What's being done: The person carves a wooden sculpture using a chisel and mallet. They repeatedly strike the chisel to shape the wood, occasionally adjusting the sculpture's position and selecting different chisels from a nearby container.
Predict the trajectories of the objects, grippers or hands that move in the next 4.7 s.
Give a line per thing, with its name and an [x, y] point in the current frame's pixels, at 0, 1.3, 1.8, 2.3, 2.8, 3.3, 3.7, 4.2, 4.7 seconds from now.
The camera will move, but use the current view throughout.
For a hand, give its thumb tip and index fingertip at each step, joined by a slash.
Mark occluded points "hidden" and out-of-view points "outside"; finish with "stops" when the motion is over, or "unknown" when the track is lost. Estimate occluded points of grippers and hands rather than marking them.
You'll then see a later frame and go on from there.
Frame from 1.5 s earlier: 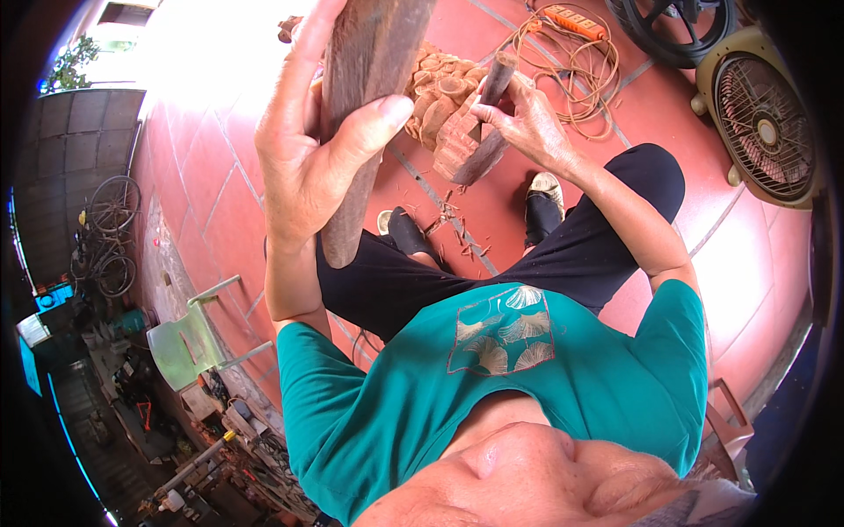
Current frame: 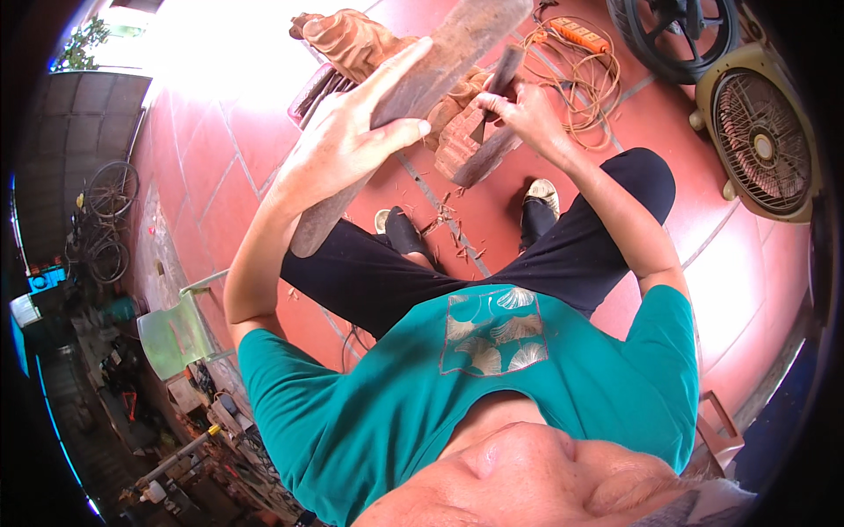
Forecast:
long flat wooden mallet: [400, 112] [366, 115] [407, 109] [384, 92] [378, 95] [371, 85] [366, 89] [387, 101] [382, 95]
wooden-handled chisel: [494, 92] [472, 94] [463, 98] [461, 94] [477, 82] [471, 92] [466, 94] [475, 91] [485, 93]
left hand: [421, 129]/[421, 47] [381, 127]/[348, 64] [422, 117]/[420, 41] [420, 99]/[405, 26] [405, 99]/[384, 33] [408, 85]/[371, 6] [398, 92]/[382, 16] [409, 120]/[405, 45] [411, 111]/[396, 23]
right hand: [478, 97]/[484, 92] [458, 106]/[469, 87] [454, 110]/[464, 95] [452, 106]/[459, 88] [468, 91]/[475, 80] [459, 107]/[465, 90] [455, 108]/[465, 88] [464, 105]/[471, 88] [474, 107]/[484, 95]

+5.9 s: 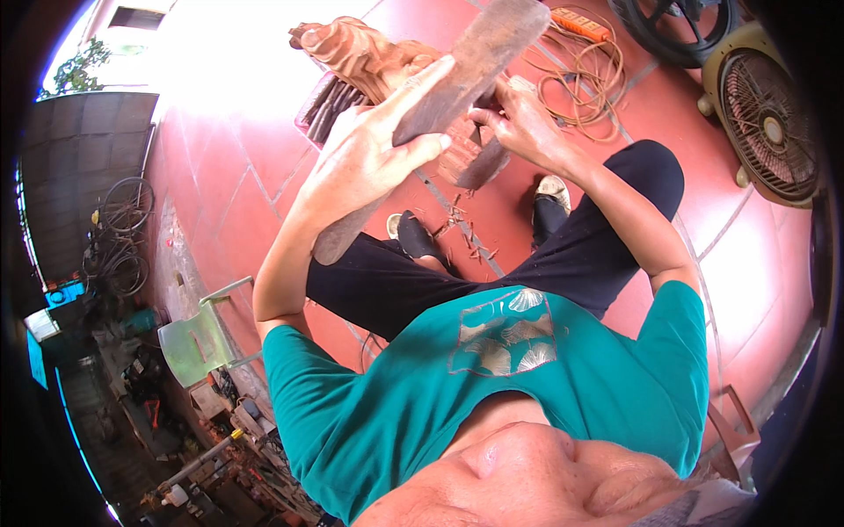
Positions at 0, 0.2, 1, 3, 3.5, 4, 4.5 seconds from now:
long flat wooden mallet: [425, 119] [434, 107] [428, 76] [372, 104] [358, 94] [384, 150] [388, 200]
wooden-handled chisel: [480, 116] [477, 123] [482, 100] [485, 106] [482, 105] [493, 94] [481, 80]
left hand: [441, 142]/[444, 65] [451, 139]/[451, 56] [449, 121]/[444, 33] [399, 117]/[369, 32] [398, 96]/[372, 15] [391, 158]/[381, 118] [396, 200]/[396, 178]
right hand: [471, 116]/[479, 98] [479, 112]/[484, 94] [471, 117]/[477, 97] [478, 120]/[482, 108] [477, 118]/[481, 105] [479, 107]/[486, 90] [465, 87]/[469, 74]

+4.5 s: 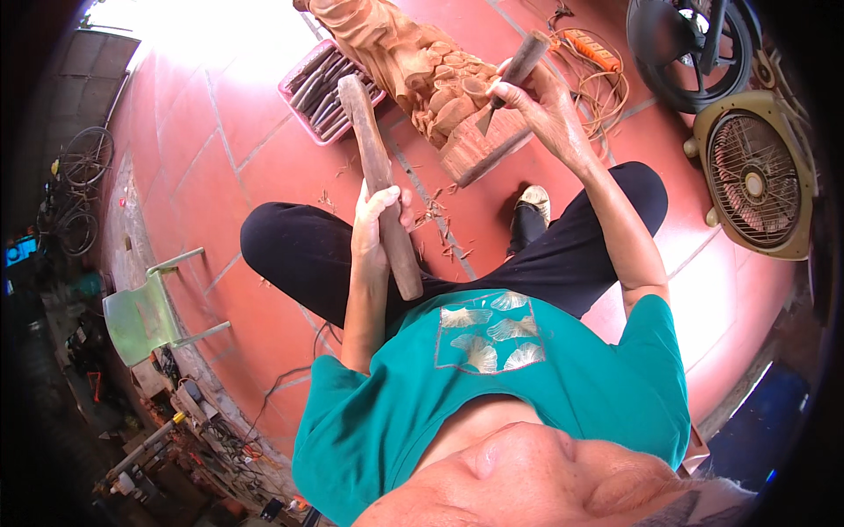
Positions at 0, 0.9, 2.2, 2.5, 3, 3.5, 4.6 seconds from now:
long flat wooden mallet: [380, 184] [377, 185] [393, 170] [258, 181] [263, 191] [329, 179] [249, 218]
wooden-handled chisel: [509, 82] [462, 86] [448, 115] [436, 116] [430, 115] [435, 109] [430, 115]
left hand: [391, 186]/[390, 162] [398, 195]/[395, 188] [414, 214]/[396, 194] [359, 219]/[320, 176] [352, 219]/[315, 180] [364, 207]/[347, 176] [327, 234]/[287, 187]
right hand: [494, 85]/[496, 72] [449, 103]/[459, 84] [444, 133]/[430, 102] [444, 129]/[434, 108] [436, 135]/[427, 109] [439, 128]/[436, 105] [437, 133]/[436, 117]

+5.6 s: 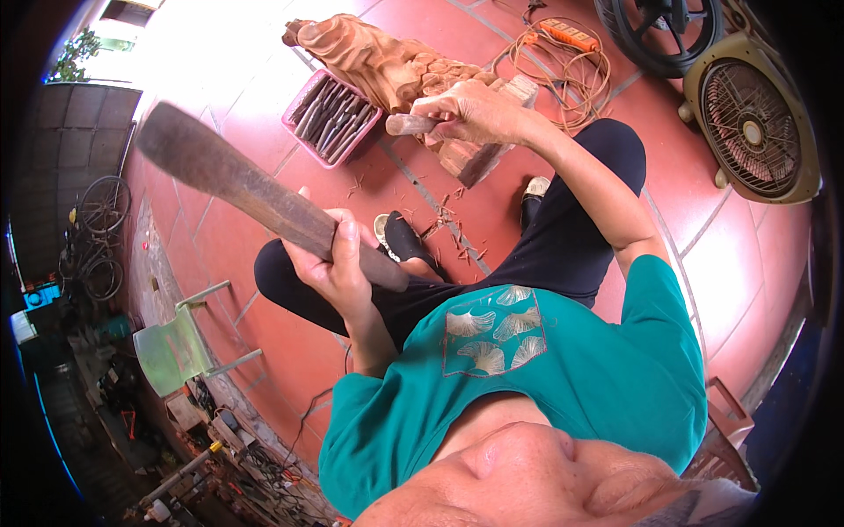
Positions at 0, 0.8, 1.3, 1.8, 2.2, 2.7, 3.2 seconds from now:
long flat wooden mallet: [274, 206] [402, 206] [407, 193] stops
wooden-handled chisel: [418, 125] [463, 85] [464, 108] [464, 108] [465, 109] [468, 117] [495, 55]
left hand: [349, 215]/[311, 186] [408, 193]/[411, 196] [416, 182]/[419, 191] stops
right hand: [430, 139]/[427, 125] [460, 101]/[467, 87] [470, 123]/[470, 113] [471, 120]/[470, 111] [471, 121]/[466, 113] [471, 128]/[467, 116] [487, 69]/[493, 63]

